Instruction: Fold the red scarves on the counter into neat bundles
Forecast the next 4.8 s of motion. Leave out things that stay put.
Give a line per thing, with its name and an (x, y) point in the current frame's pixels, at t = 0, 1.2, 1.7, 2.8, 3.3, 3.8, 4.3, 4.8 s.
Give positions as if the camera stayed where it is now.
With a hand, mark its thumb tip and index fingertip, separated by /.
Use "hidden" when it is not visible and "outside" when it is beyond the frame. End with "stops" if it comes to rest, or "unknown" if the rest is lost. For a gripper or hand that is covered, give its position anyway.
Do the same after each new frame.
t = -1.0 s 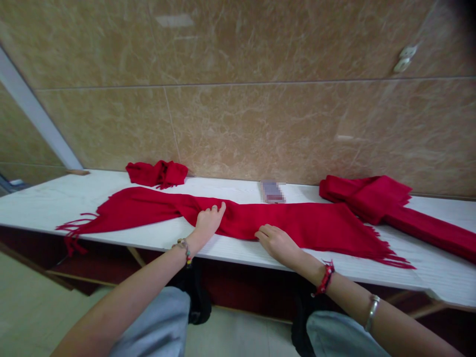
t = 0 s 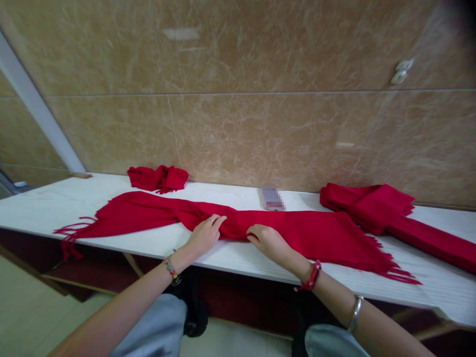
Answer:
long red fringed scarf: (234, 224) (227, 226) (233, 230) (240, 231) (241, 231) (242, 229) (240, 228) (247, 230)
left hand: (216, 228)/(224, 216) (203, 238)/(215, 234) (214, 237)/(226, 229) (232, 215)/(233, 214) (228, 211)/(231, 210) (232, 203)/(232, 206) (216, 201)/(211, 201) (240, 225)/(242, 214)
right hand: (250, 237)/(247, 239) (243, 246)/(234, 243) (250, 225)/(242, 222) (266, 221)/(261, 221) (275, 215)/(267, 213) (273, 210)/(270, 212) (272, 213)/(270, 210) (263, 212)/(260, 211)

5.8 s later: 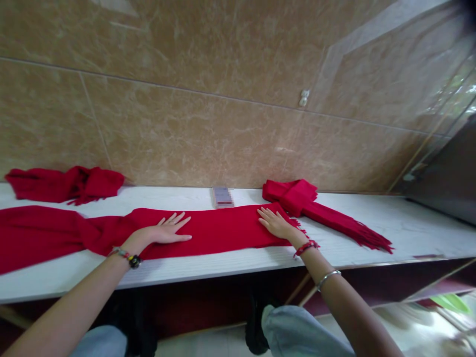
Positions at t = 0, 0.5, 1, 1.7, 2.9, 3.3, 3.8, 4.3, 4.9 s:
left hand: (190, 238)/(190, 219) (216, 234)/(214, 216) (218, 239)/(216, 222) (190, 258)/(199, 235) (176, 243)/(180, 243) (174, 239)/(177, 241) (169, 247)/(174, 253) (187, 242)/(193, 242) (190, 228)/(192, 219)
right hand: (262, 223)/(255, 217) (250, 218)/(248, 208) unknown

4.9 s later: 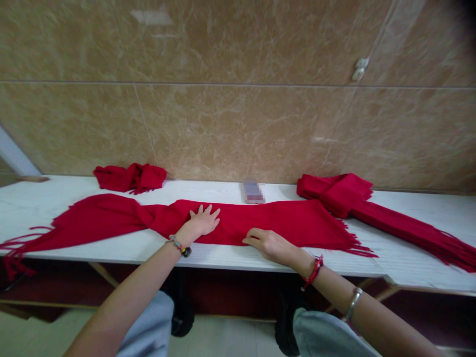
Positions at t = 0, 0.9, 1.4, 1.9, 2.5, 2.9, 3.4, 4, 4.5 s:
left hand: (222, 219)/(223, 210) (232, 233)/(233, 217) (229, 240)/(227, 216) unknown
right hand: (250, 243)/(242, 245) (252, 243)/(238, 233) (243, 235)/(239, 220) unknown

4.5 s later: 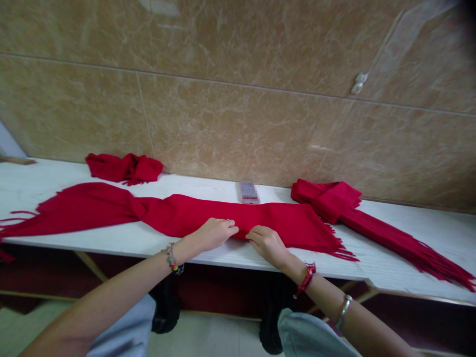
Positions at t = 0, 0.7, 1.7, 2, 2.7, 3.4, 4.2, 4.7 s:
long red fringed scarf: (231, 216) (234, 216) (233, 222) (236, 222) (214, 217) (220, 218) (233, 197) (284, 213)
left hand: (229, 232)/(233, 234) (230, 234)/(235, 240) (223, 208)/(216, 199) (232, 221)/(232, 210) (191, 216)/(194, 206) (221, 207)/(223, 205) (237, 177)/(239, 174) (302, 184)/(306, 183)
right hand: (249, 237)/(247, 241) (249, 244)/(243, 246) (254, 247)/(244, 249) (253, 246)/(245, 249) (217, 237)/(205, 233) (224, 237)/(224, 240) (250, 213)/(247, 215) (344, 224)/(330, 220)

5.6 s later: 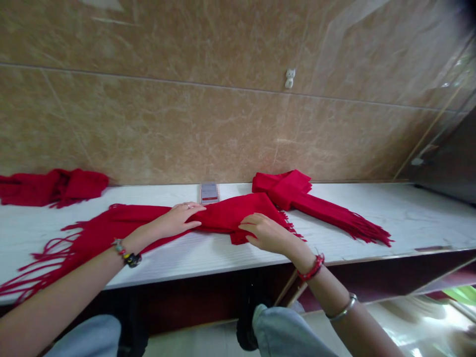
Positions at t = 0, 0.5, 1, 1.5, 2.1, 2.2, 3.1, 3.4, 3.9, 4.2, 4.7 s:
long red fringed scarf: (212, 217) (171, 227) (166, 229) (173, 223) (172, 228) (173, 230) (179, 230) (175, 233) (182, 229) stops
left hand: (201, 222)/(207, 210) (142, 229)/(143, 217) (105, 255)/(107, 249) (95, 237)/(115, 229) (75, 270)/(89, 269) (70, 278)/(92, 275) (112, 230)/(120, 219) (116, 229)/(123, 214) (128, 250)/(139, 218) (166, 235)/(175, 219) (225, 238)/(229, 237)
right hand: (246, 234)/(238, 231) (177, 229)/(167, 219) (178, 227)/(177, 231) (185, 231)/(185, 237) (194, 238)/(194, 241) (193, 239)/(193, 241) (185, 258)/(177, 245) (202, 229)/(194, 222) (244, 245)/(236, 224) (254, 231)/(246, 224) (262, 232)/(254, 227)

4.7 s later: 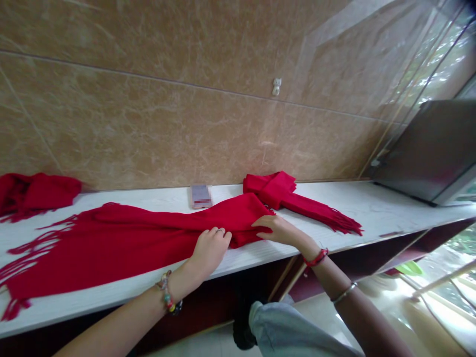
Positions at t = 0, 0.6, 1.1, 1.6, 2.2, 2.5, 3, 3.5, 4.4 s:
long red fringed scarf: (175, 236) (175, 238) (175, 238) (185, 240) (168, 244) (163, 246) (168, 244) (166, 245) (162, 253)
left hand: (224, 242)/(227, 240) (227, 242)/(229, 243) (228, 248)/(227, 244) (174, 227)/(182, 224) (133, 237)/(147, 217) (131, 235)/(149, 233) (115, 236)/(122, 237) (74, 243)/(89, 238) (51, 264)/(52, 259)
right hand: (259, 233)/(251, 228) (267, 227)/(260, 229) (268, 232)/(264, 236) (222, 235)/(217, 228) (177, 241)/(166, 223) (169, 245)/(161, 238) (171, 247)/(165, 249) (171, 249)/(166, 252) (178, 235)/(174, 233)

